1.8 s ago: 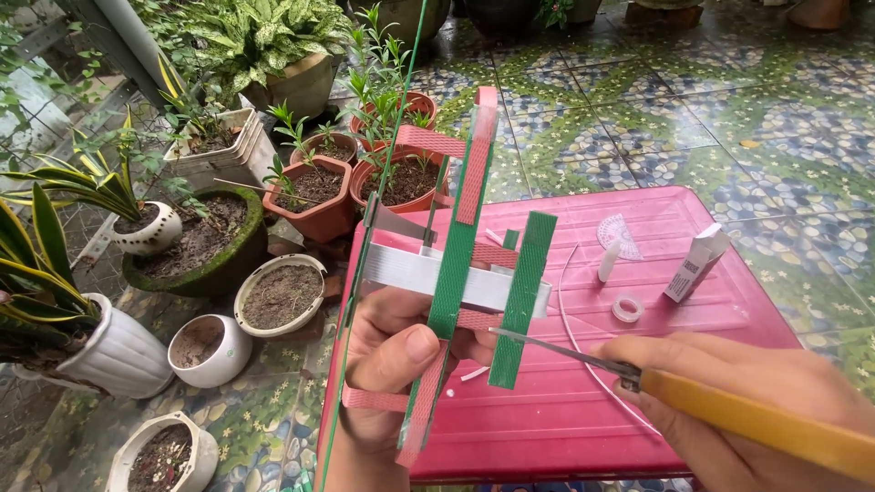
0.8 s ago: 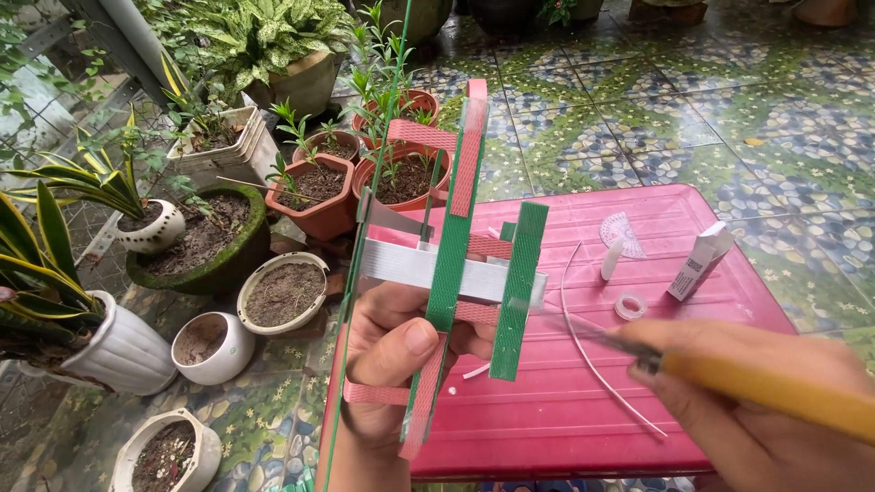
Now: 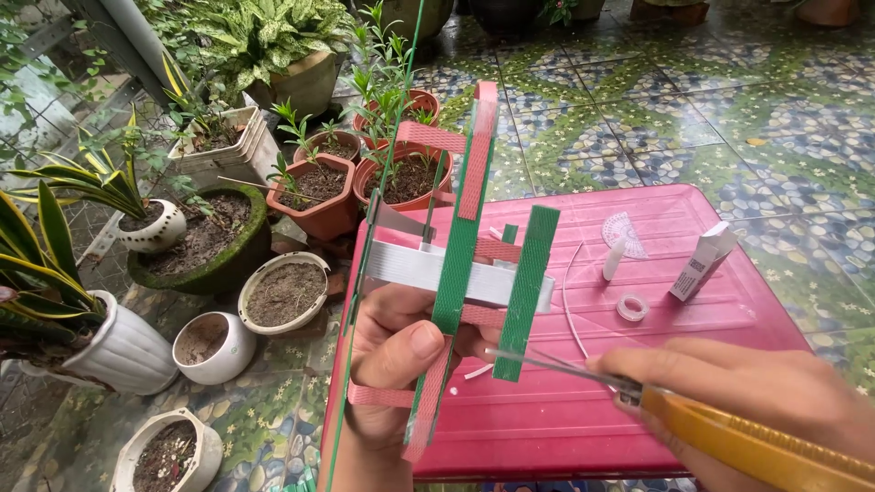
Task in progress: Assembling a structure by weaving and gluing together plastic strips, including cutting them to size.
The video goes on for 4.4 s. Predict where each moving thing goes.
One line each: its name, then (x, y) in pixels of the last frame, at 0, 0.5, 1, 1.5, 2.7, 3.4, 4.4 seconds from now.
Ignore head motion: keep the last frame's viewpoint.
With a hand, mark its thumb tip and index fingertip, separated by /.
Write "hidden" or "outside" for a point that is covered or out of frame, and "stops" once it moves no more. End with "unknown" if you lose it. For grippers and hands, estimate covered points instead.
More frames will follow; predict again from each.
yellow-handled scissors: (654, 399) (663, 391) (686, 358) (664, 375) (676, 363) (671, 365) (706, 381)
left hand: (441, 333)/(491, 316) (439, 338)/(479, 288) (434, 343)/(475, 304) (433, 335)/(465, 301) (429, 337)/(471, 304) (428, 338)/(457, 295) (425, 325)/(464, 291)
right hand: (644, 414)/(602, 367) (641, 401)/(611, 362) (665, 367)/(644, 320) (659, 385)/(612, 337) (654, 369)/(623, 331) (648, 369)/(617, 328) (666, 400)/(648, 354)

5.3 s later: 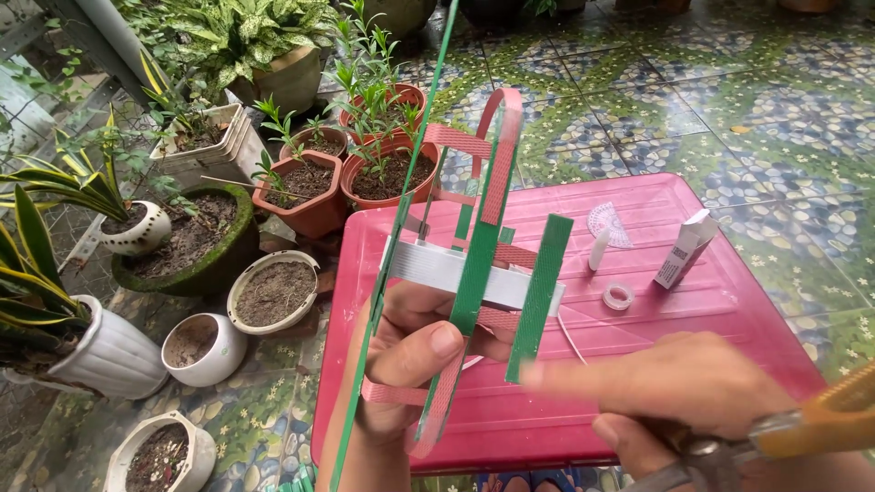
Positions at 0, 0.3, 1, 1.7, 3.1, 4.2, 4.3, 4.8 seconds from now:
woven green, pink and white strip frame: (474, 277) (468, 277) (462, 274) (491, 287) stops
yellow-handled scissors: (731, 455) (731, 453) (717, 458) (757, 409) (730, 451) (735, 455) (728, 460) (721, 460)
left hand: (454, 338)/(492, 301) (449, 337)/(489, 302) (447, 332)/(498, 309) (473, 351)/(522, 317) (463, 344)/(496, 293) (458, 345)/(492, 288) (464, 343)/(502, 295) (465, 346)/(503, 299)
right hand: (597, 424)/(521, 383) (601, 409)/(538, 332) (597, 451)/(549, 435) (596, 371)/(571, 339) (605, 397)/(555, 320) (600, 411)/(561, 293) (593, 420)/(537, 382) (597, 425)/(527, 387)

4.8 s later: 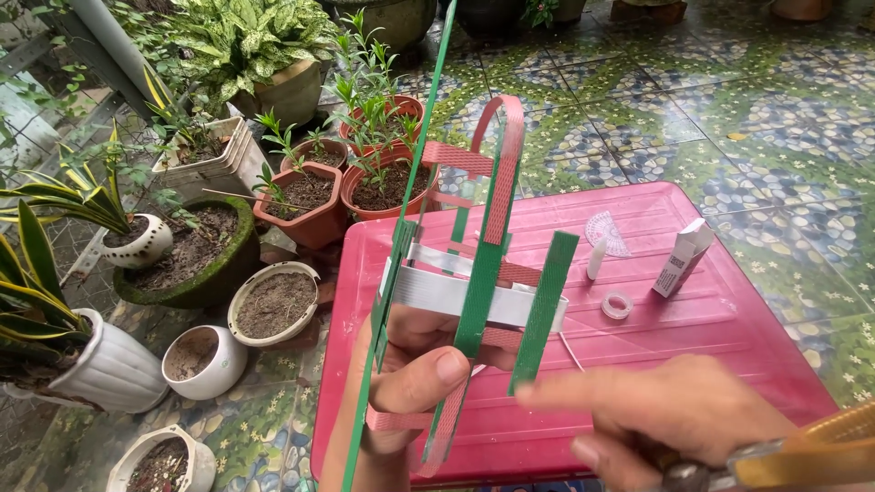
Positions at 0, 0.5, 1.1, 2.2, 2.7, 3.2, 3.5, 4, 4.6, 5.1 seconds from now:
woven green, pink and white strip frame: (479, 299) (430, 280) (458, 289) (448, 288) (444, 287) (471, 294) (468, 293) (471, 292) (464, 287) (363, 247)
yellow-handled scissors: (718, 473) (684, 431) (646, 403) (644, 420) (727, 480) (719, 469) (698, 488) (694, 477) (696, 476) (588, 427)
left hand: (460, 360)/(498, 312) (412, 338)/(448, 296) (437, 348)/(483, 321) (430, 345)/(480, 314) (429, 345)/(481, 318) (449, 355)/(496, 323) (450, 353)/(479, 311) (449, 349)/(482, 310) (446, 345)/(464, 311) (362, 288)/(374, 265)
right hand: (594, 438)/(524, 399) (614, 455)/(613, 446) (568, 395)/(634, 425) (572, 412)/(601, 436) (612, 462)/(558, 411) (622, 434)/(531, 370) (600, 488)/(513, 408) (620, 465)/(525, 396) (599, 483)/(517, 398) (559, 424)/(559, 426)

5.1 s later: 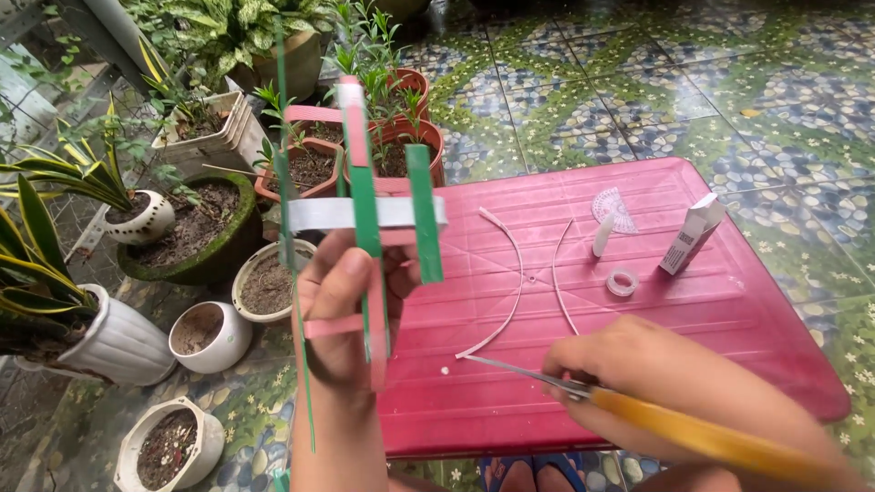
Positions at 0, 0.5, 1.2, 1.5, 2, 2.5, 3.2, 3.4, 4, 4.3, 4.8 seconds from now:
woven green, pink and white strip frame: (365, 215) (290, 211) (277, 211) (311, 214) (389, 222) (416, 230) (400, 225) (419, 232) (446, 239) (458, 239) (458, 244)
yellow-handled scissors: (595, 395) (472, 305) (423, 268) (423, 268) (423, 268) (423, 268) (423, 268) (423, 268) hidden hidden hidden
curved white plastic strip: (521, 284) (521, 284) (521, 284) (507, 303) (542, 322) (536, 338) (515, 339) (528, 343) (544, 333) stops
left hand: (365, 257)/(377, 234) (300, 256)/(312, 224) (288, 258)/(308, 231) (318, 262)/(348, 234) (388, 278)/(393, 239) (420, 293)/(438, 248) (405, 283)/(418, 248) (425, 293)/(436, 255) (452, 303)/(469, 255) (456, 301)/(484, 261) (470, 268)/(498, 268)
right hand: (563, 396)/(562, 397) (493, 301)/(494, 300) (477, 296)/(467, 289) (493, 345)/(498, 352) (537, 303)/(525, 315) (528, 319)/(515, 323) (509, 339)/(492, 295) (512, 326)/(489, 307) (515, 317)/(514, 336) (518, 316)/(525, 331) (521, 312)/(537, 332)

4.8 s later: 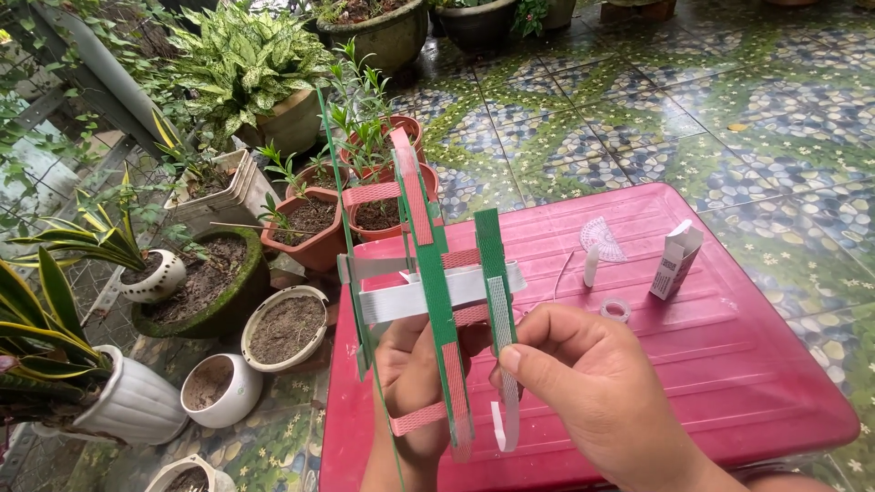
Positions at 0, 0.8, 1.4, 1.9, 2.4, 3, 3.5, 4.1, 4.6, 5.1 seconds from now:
woven green, pink and white strip frame: (435, 292) (418, 302) (412, 305) (410, 307) (410, 306) (415, 303) (420, 300) stops
curved white plastic strip: (509, 380) (498, 383) (496, 388) (492, 390) (492, 390) (499, 388) (504, 384) (514, 377) stops
left hand: (447, 315)/(475, 313) (489, 324)/(499, 331) (485, 326)/(500, 318) (485, 330)/(500, 321) (485, 331)/(499, 320) (475, 323)/(466, 384) (483, 330)/(498, 316) (480, 326)/(483, 337) (478, 325)/(479, 331) (472, 320)/(473, 325)
right hand: (501, 353)/(516, 373) (490, 356)/(500, 375) (487, 360)/(491, 374) (486, 367)/(492, 378) (486, 369)/(492, 378) (493, 365)/(503, 376) (496, 361)/(505, 368) (504, 353)/(508, 357) (499, 352)/(505, 362) (497, 352)/(499, 360)

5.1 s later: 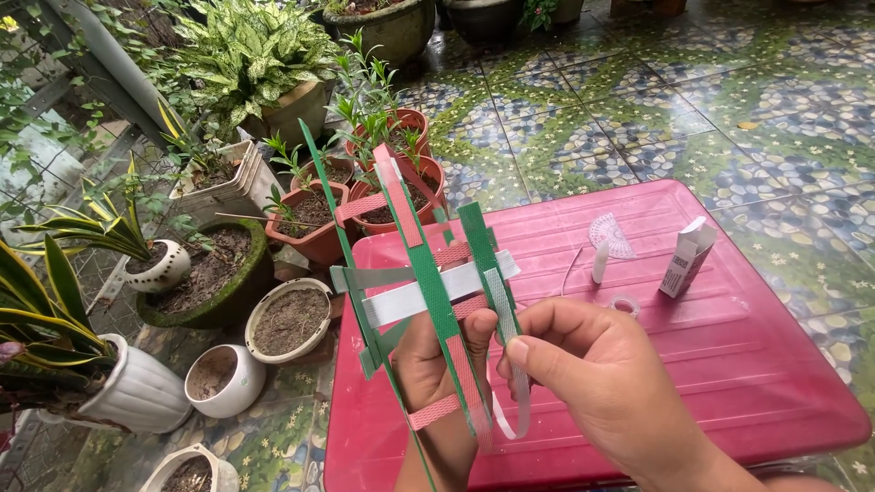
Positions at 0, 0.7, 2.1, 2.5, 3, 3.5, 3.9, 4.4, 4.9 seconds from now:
left hand: (484, 314)/(484, 319) (485, 321)/(489, 323) (491, 309)/(490, 334) (493, 312)/(492, 333) (493, 310)/(490, 326) (489, 311)/(487, 329) (489, 310)/(491, 317) (479, 307)/(482, 347) (473, 303)/(474, 295)

